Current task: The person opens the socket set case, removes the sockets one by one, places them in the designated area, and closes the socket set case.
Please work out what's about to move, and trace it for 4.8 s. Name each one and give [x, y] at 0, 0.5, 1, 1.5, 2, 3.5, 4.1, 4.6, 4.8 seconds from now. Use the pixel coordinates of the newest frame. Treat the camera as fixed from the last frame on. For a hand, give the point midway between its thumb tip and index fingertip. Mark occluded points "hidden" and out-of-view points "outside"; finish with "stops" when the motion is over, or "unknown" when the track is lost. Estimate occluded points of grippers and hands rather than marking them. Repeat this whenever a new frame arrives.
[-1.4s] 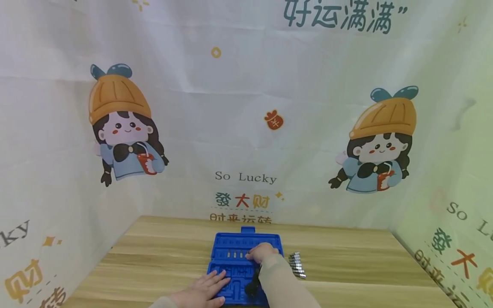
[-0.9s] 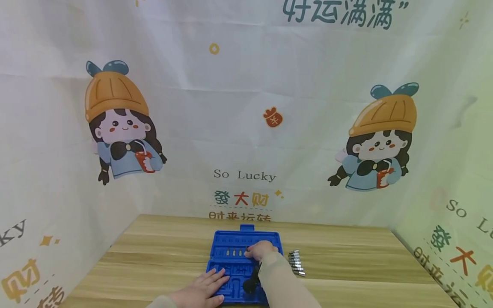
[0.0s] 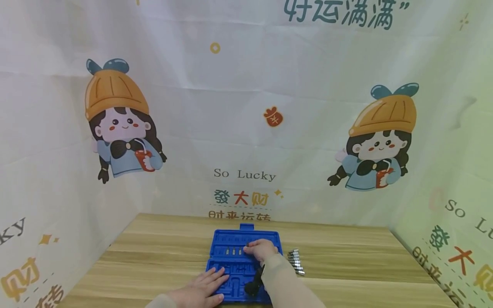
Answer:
small chrome bit socket: [245, 250] [252, 246] [260, 245] [281, 253] [297, 270] [300, 276] stops
right hand: [241, 240] [247, 237] [256, 240] [275, 247] [289, 264] [290, 260] [257, 241] [237, 241] [235, 243]

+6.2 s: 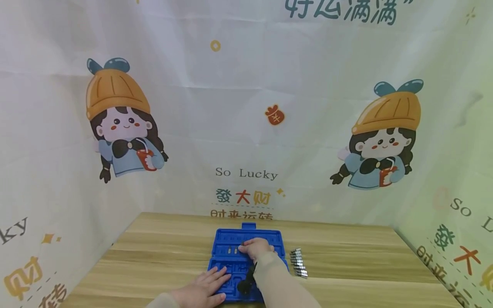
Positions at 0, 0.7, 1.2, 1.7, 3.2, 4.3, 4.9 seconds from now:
small chrome bit socket: [240, 248] [251, 247] [271, 248] [288, 259] [301, 279] hidden [303, 280]
right hand: [236, 240] [246, 238] [264, 243] [281, 252] [295, 268] [238, 242] [232, 245]

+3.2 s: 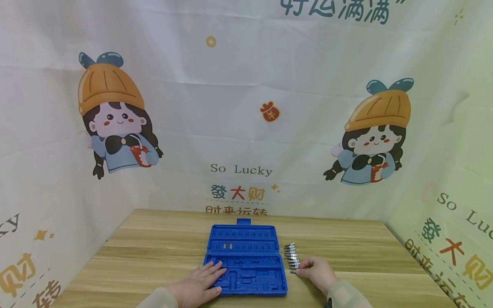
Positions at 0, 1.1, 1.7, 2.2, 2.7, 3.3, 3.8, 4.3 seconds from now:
right hand: [289, 262] [233, 237] [228, 240] [227, 240] [227, 239] [227, 240] [227, 240] [229, 233]

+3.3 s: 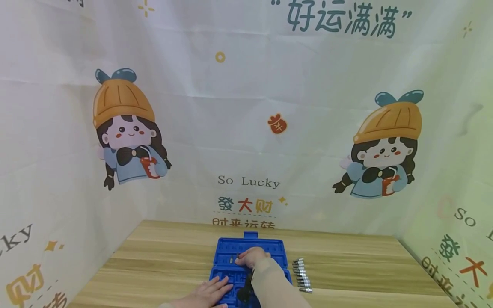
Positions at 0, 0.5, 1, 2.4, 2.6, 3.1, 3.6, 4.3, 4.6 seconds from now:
small chrome bit socket: [237, 260] [237, 259] [240, 253] [301, 276] [306, 285] [305, 293] stops
right hand: [233, 252] [233, 253] [235, 246] [292, 270] [296, 276] [299, 285] [300, 284] [293, 270] [268, 253]

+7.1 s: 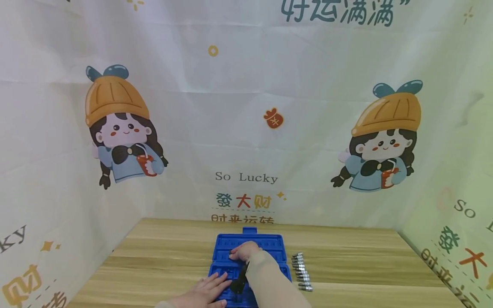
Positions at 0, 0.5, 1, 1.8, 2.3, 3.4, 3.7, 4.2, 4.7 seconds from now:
small chrome bit socket: [231, 256] [230, 255] [232, 251] [257, 255] [284, 259] [306, 292] stops
right hand: [226, 247] [226, 247] [228, 244] [253, 249] [278, 254] [299, 283] [300, 282] [300, 280] [277, 239]

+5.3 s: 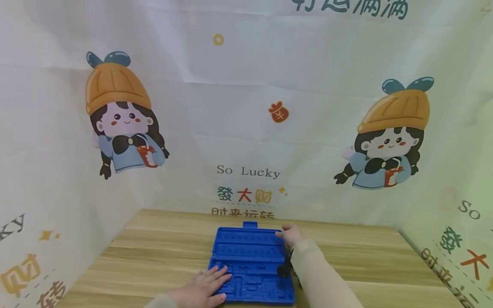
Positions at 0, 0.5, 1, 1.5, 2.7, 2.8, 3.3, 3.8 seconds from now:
blue plastic socket set case: [250, 263] [251, 261] [250, 258] [251, 261] [250, 277] stops
left hand: [226, 276] [227, 277] [226, 277] [232, 275] [232, 265] [231, 268] unknown
right hand: [272, 225] [273, 214] [273, 211] [276, 224] [275, 282] [275, 283] [255, 281] [239, 279]

